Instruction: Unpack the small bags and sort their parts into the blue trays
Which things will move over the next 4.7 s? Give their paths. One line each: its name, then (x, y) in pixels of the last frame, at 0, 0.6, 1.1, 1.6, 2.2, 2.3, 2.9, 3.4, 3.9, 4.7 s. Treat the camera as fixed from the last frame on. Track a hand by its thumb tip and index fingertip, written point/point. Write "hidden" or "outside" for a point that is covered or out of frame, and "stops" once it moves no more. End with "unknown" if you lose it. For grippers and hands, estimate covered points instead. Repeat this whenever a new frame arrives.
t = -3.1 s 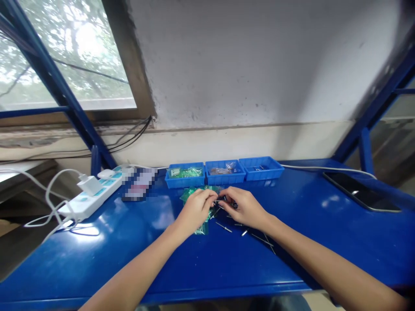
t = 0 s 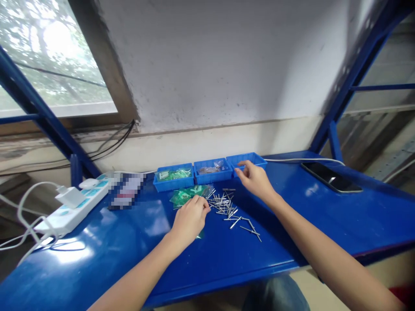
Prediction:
left hand: (207, 207)/(207, 210) (204, 197)/(205, 192) (205, 197)/(207, 201) (225, 222)/(225, 222) (212, 211)/(209, 214) (209, 205)/(208, 209) (204, 197)/(206, 200) (206, 196)/(206, 206) (219, 221)/(220, 223) (205, 196)/(206, 195)
right hand: (235, 171)/(236, 167) (212, 198)/(213, 201) (216, 193)/(215, 194) (233, 173)/(233, 169) (213, 198)/(210, 192) (213, 200)/(209, 195) (213, 197)/(212, 198) (215, 195)/(215, 198) (237, 168)/(240, 165) (211, 197)/(211, 201)

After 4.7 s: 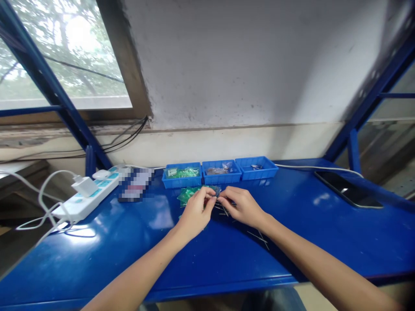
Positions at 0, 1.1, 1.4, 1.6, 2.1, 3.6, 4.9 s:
small metal pin: hidden hidden (214, 198) (217, 197) (232, 177) hidden hidden
left hand: (214, 197)/(215, 197) (217, 208)/(218, 211) (209, 197)/(210, 202) (213, 198)/(213, 201) (220, 214)/(217, 214) (208, 194)/(211, 194) (212, 198)/(213, 195)
right hand: (220, 199)/(220, 203) (233, 181)/(236, 190) (220, 201)/(218, 199) (220, 197)/(219, 198) (238, 179)/(237, 180) (218, 204)/(217, 200) (222, 196)/(221, 197)

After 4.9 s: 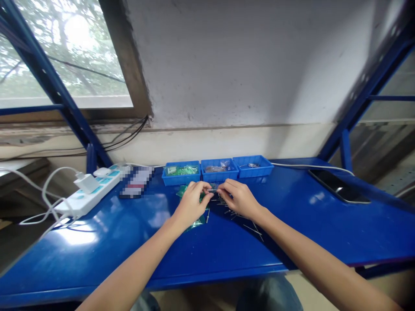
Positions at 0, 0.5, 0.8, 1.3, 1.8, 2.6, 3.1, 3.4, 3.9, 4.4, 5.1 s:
small metal pin: (213, 190) (229, 172) hidden hidden hidden hidden hidden hidden hidden hidden hidden
small metal pin: hidden hidden (215, 214) (211, 200) (213, 194) hidden hidden hidden hidden hidden hidden
small metal pin: hidden hidden hidden hidden hidden (216, 196) (213, 195) (215, 193) (230, 172) hidden hidden
left hand: (210, 193)/(211, 191) (213, 208)/(205, 208) (208, 210)/(208, 216) (207, 201)/(209, 203) (208, 193)/(210, 198) (212, 198)/(213, 199) (209, 194)/(211, 196) (211, 193)/(211, 196) (212, 192)/(213, 197) (213, 197)/(214, 198) (213, 193)/(214, 192)
right hand: (220, 192)/(219, 193) (236, 175)/(236, 176) (247, 169)/(251, 168) (214, 205)/(212, 201) (216, 196)/(216, 194) (228, 185)/(227, 180) (218, 195)/(217, 196) (219, 193)/(218, 194) (238, 174)/(235, 175) (234, 179)/(234, 170) (222, 189)/(223, 192)

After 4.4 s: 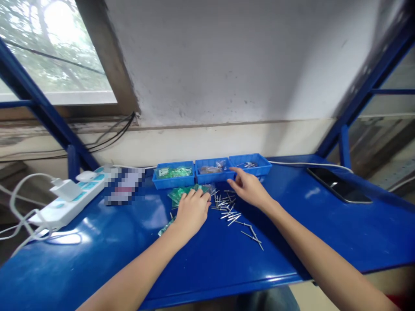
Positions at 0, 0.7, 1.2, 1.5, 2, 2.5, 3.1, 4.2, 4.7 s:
left hand: (207, 202)/(208, 202) (206, 198)/(208, 197) (205, 194)/(203, 201) (207, 207)/(202, 206) (203, 205)/(207, 205) (207, 198)/(208, 196) (203, 193)/(206, 200) (206, 197)/(208, 199) (210, 198)/(210, 202)
right hand: (230, 181)/(229, 171) (216, 193)/(217, 197) (218, 194)/(217, 195) (255, 160)/(258, 155) (218, 193)/(214, 187) (216, 200)/(214, 201) (215, 197)/(216, 196) (216, 197)/(215, 198) (224, 191)/(222, 191)

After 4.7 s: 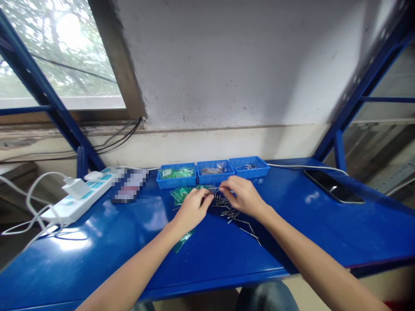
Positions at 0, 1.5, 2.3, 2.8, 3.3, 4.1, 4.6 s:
small metal pin: hidden hidden hidden (213, 189) (245, 166) hidden hidden
left hand: (211, 197)/(212, 201) (218, 203)/(216, 201) (208, 197)/(209, 200) (208, 190)/(209, 195) (223, 201)/(222, 201) (209, 189)/(212, 187) (213, 190)/(213, 196)
right hand: (225, 189)/(223, 190) (245, 173)/(242, 172) (219, 194)/(218, 191) (218, 192)/(217, 192) (249, 166)/(251, 164) (220, 192)/(219, 194) (224, 191)/(222, 191)

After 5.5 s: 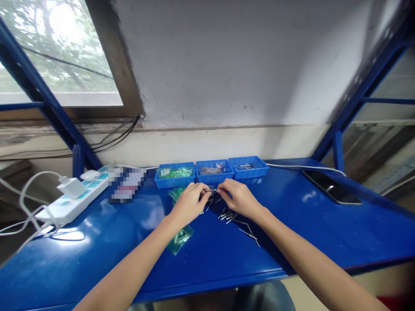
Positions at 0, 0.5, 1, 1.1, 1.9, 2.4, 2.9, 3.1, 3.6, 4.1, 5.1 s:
small metal pin: (213, 191) (219, 184) hidden hidden hidden hidden hidden hidden hidden hidden hidden
small metal pin: hidden hidden (215, 204) (212, 198) (214, 191) (241, 168) hidden hidden hidden hidden hidden
left hand: (209, 193)/(210, 195) (212, 194)/(209, 199) (208, 201)/(209, 206) (207, 197)/(209, 202) (210, 189)/(212, 198) (204, 204)/(206, 208) (206, 192)/(210, 193) (207, 191)/(210, 189) (207, 186)/(207, 186) (214, 193)/(214, 199) (210, 207)/(211, 209)
right hand: (220, 191)/(219, 193) (229, 185)/(228, 186) (225, 189)/(223, 186) (218, 197)/(215, 194) (219, 194)/(216, 191) (245, 170)/(246, 167) (217, 198)/(214, 196) (216, 194)/(215, 194) (219, 191)/(217, 192) (222, 191)/(220, 193) (219, 198)/(215, 194)

